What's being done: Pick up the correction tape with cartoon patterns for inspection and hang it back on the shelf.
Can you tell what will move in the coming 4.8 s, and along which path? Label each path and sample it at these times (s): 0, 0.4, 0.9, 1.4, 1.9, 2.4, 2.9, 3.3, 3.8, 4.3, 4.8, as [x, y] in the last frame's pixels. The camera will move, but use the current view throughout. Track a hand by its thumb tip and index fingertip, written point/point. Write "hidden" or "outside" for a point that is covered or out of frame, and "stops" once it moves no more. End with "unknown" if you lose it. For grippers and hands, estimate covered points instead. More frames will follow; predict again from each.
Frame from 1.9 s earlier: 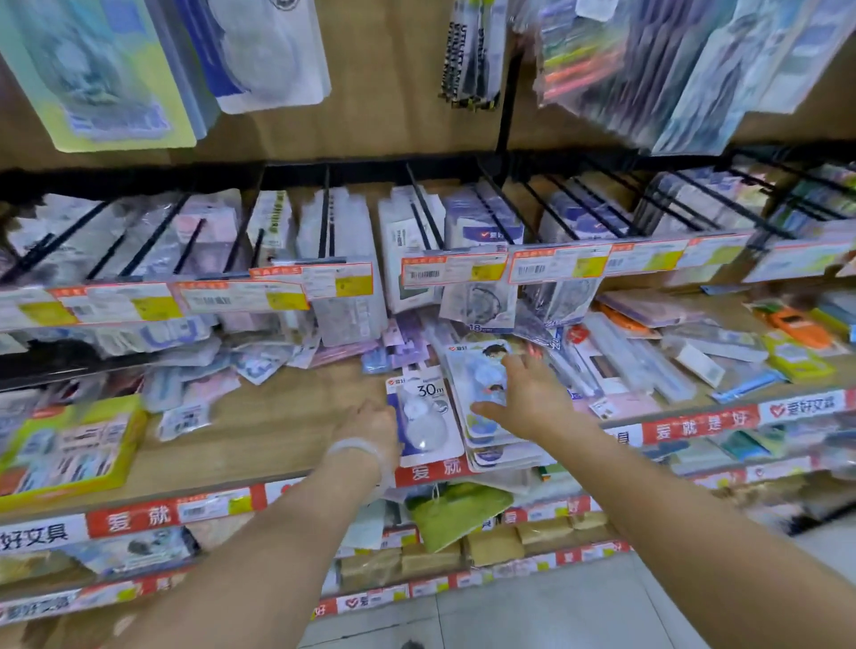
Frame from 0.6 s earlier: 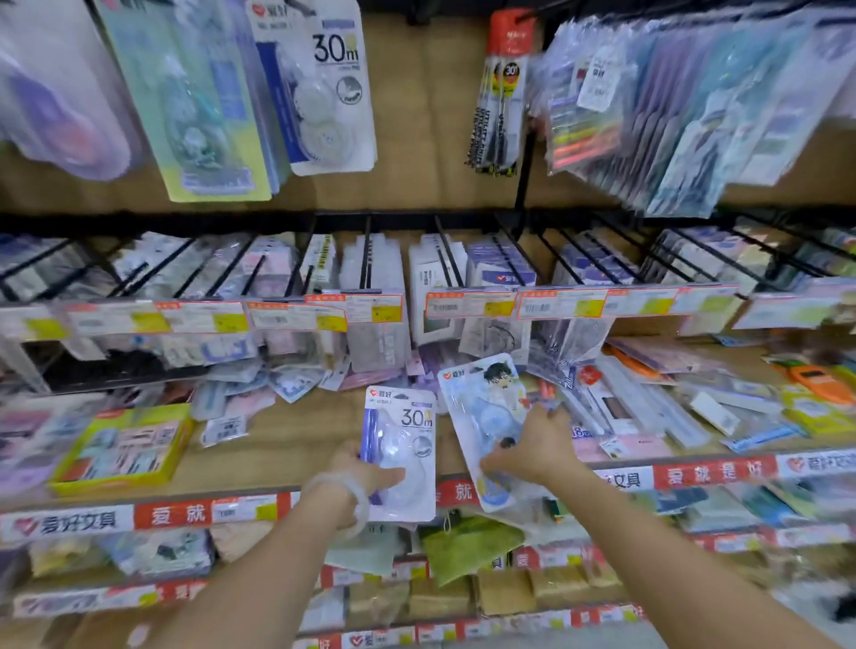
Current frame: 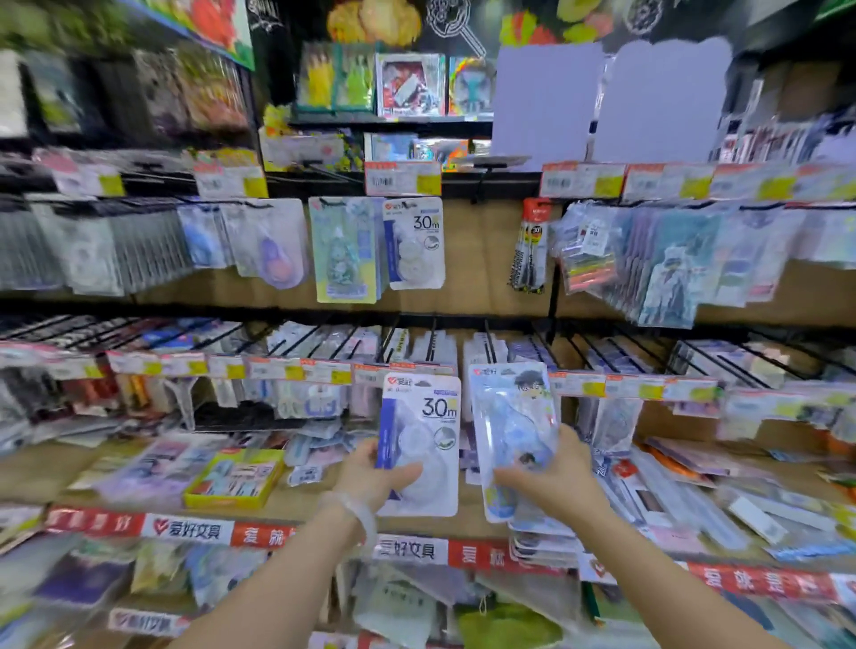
white 30m correction tape pack: [420, 444] [420, 327] [412, 255] [407, 258] [411, 255] stops
blue cartoon correction tape pack: [515, 438] [518, 372] [509, 331] [490, 326] [490, 328] [493, 290] [501, 257] [491, 265] [488, 270] [484, 255] [479, 252]
left hand: [419, 469]/[403, 454] [423, 349]/[409, 334] [413, 266]/[405, 253] [407, 272]/[399, 254] [411, 267]/[402, 263] [464, 297]/[465, 307] [476, 278]/[482, 273] [459, 277]/[468, 277] [457, 279]/[459, 280] [468, 273]/[464, 259] [472, 282]/[446, 255]
right hand: [497, 477]/[530, 444] [496, 401]/[526, 377] [487, 346]/[513, 324] [466, 342]/[489, 314] [468, 338]/[494, 313] [461, 309]/[523, 265] [475, 275]/[529, 233] [483, 271]/[520, 235] [482, 271]/[517, 240] [477, 259]/[511, 235] [479, 263]/[508, 240]

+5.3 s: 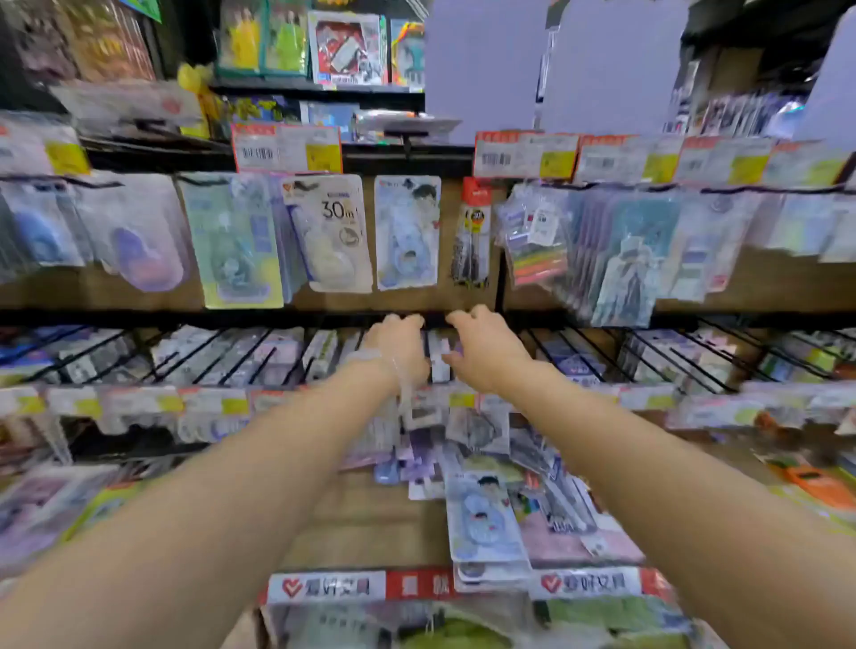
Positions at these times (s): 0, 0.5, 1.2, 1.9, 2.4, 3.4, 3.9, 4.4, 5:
blue cartoon correction tape pack: [483, 518] [483, 518] [487, 525] [419, 517] [403, 526] [394, 536] [366, 416] [326, 292] [323, 269]
purple cartoon correction tape pack: hidden hidden [498, 588] [490, 536] [492, 536] [501, 551] [497, 421] [430, 240] [399, 216]
left hand: [424, 357]/[419, 325] [426, 538]/[425, 523] [496, 529]/[468, 547] [421, 531]/[414, 546] [410, 545]/[386, 541] [396, 569]/[387, 546] [371, 450]/[358, 421] [333, 328]/[321, 307] [332, 310]/[323, 288]
right hand: [444, 348]/[451, 317] [498, 533]/[496, 511] [528, 539]/[531, 523] [468, 546]/[525, 508] [468, 551]/[514, 539] [487, 556]/[506, 518] [471, 437]/[491, 404] [424, 295]/[444, 264] [403, 276]/[431, 252]

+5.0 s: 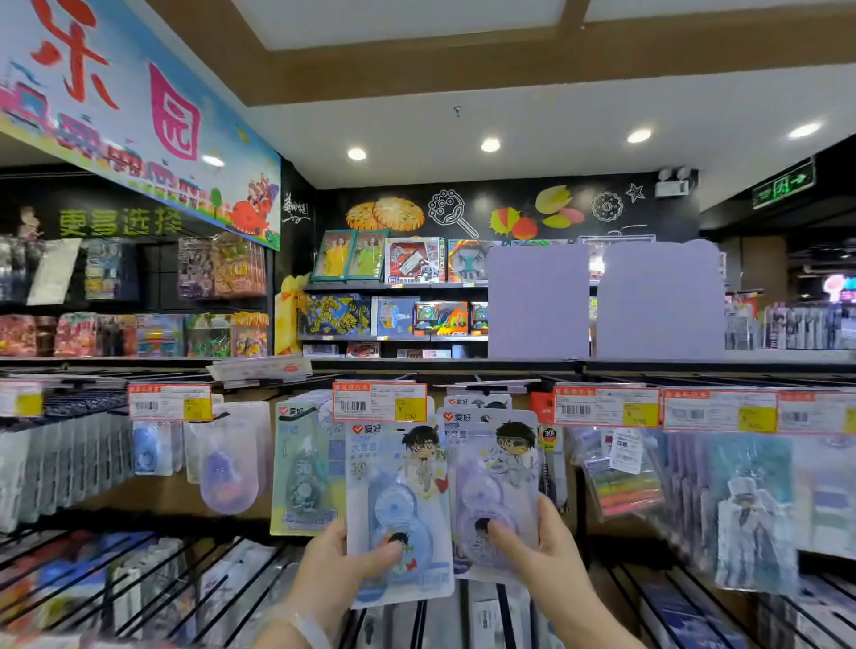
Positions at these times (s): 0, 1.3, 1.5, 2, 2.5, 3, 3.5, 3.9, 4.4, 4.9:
blue cartoon correction tape pack: [399, 511] [434, 531] [462, 528] [487, 514] [486, 502] [481, 467] [481, 454] [483, 499] stops
purple cartoon correction tape pack: [491, 492] [491, 420] [491, 420] [491, 420] [491, 420] hidden hidden hidden hidden hidden
left hand: [402, 555]/[394, 523] [442, 564]/[422, 544] [476, 570]/[437, 538] [488, 565]/[466, 523] [488, 542]/[468, 506] [483, 489]/[448, 478] [479, 511]/[443, 480] [497, 609]/[480, 577] outside outside
right hand: [481, 521]/[505, 478] [483, 502]/[483, 505] [481, 561]/[491, 548] [507, 568]/[517, 538] [505, 545]/[514, 519] [497, 500]/[504, 484] [495, 514]/[518, 494] [536, 612]/[537, 575] outside outside

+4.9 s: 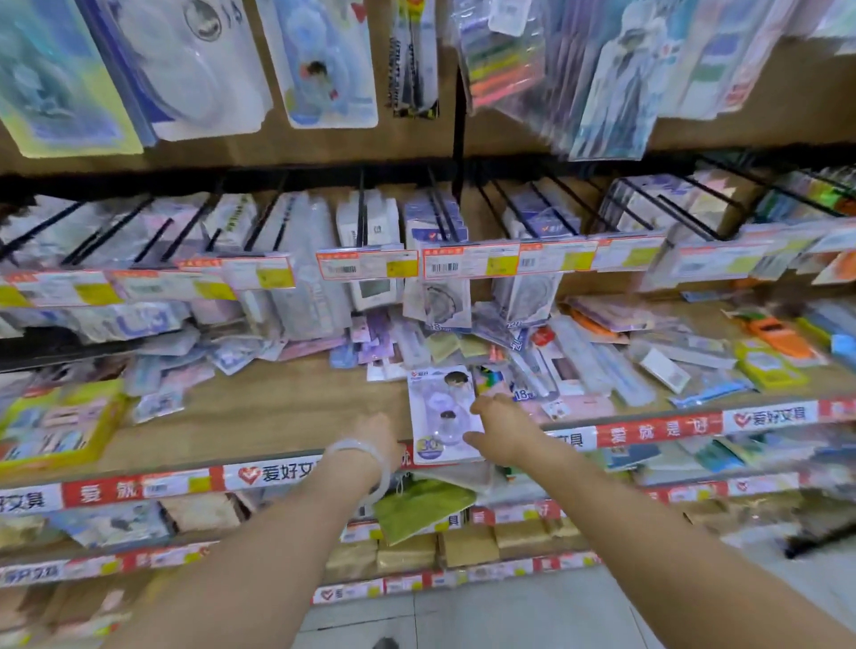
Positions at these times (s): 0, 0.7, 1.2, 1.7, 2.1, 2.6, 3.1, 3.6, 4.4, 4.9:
purple cartoon correction tape pack: [444, 415] [441, 413] [382, 414] [367, 426] [362, 422] [380, 410] [360, 364] [281, 206] [145, 88] [192, 112]
purple cartoon correction tape pack: hidden hidden [445, 416] [445, 418] [452, 415] [466, 400] [485, 353] [438, 174] [295, 21] [313, 41]
left hand: [391, 442]/[383, 438] [442, 421]/[419, 426] [379, 431]/[364, 426] [361, 447]/[345, 434] [357, 439]/[328, 428] [377, 446]/[358, 428] [359, 410]/[350, 399] [271, 245]/[252, 223] [130, 122]/[108, 102] [177, 137]/[156, 117]
right hand: [467, 433]/[474, 407] [461, 402]/[473, 385] [435, 420]/[483, 396] [430, 427]/[487, 399] [446, 424]/[474, 413] [467, 425]/[485, 399] [489, 392]/[511, 354] [435, 214]/[464, 170] [301, 69]/[327, 18] [320, 77]/[337, 36]

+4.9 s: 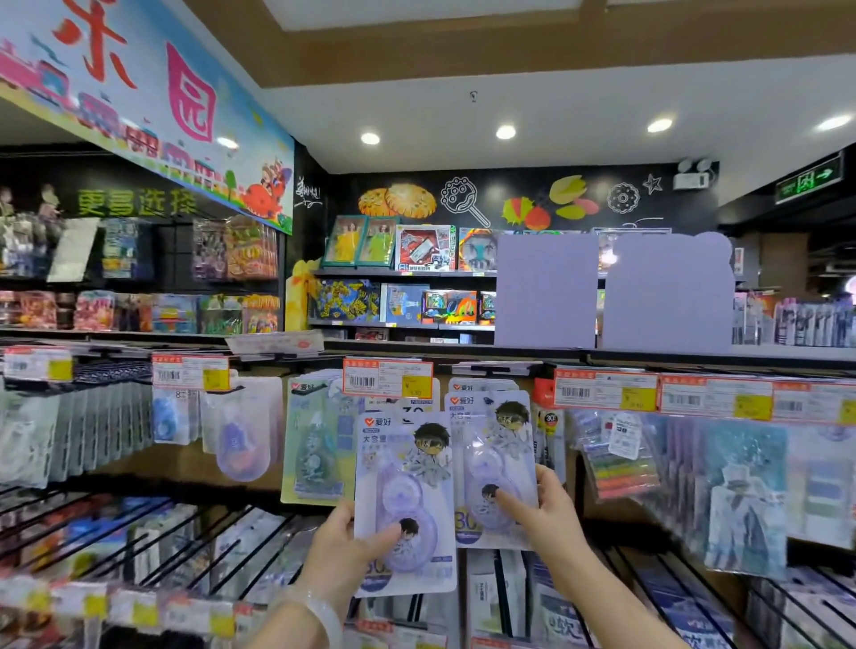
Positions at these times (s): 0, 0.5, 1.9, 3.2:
purple cartoon correction tape pack: [405, 502] [414, 501] [490, 467] [483, 445]
purple cartoon correction tape pack: [494, 468] [490, 441] hidden hidden
left hand: [400, 529]/[390, 513] [409, 530]/[396, 509] [488, 497]/[450, 457] [475, 476]/[451, 452]
right hand: [496, 491]/[509, 467] [495, 463]/[523, 446] [503, 485]/[517, 459] [496, 464]/[521, 452]

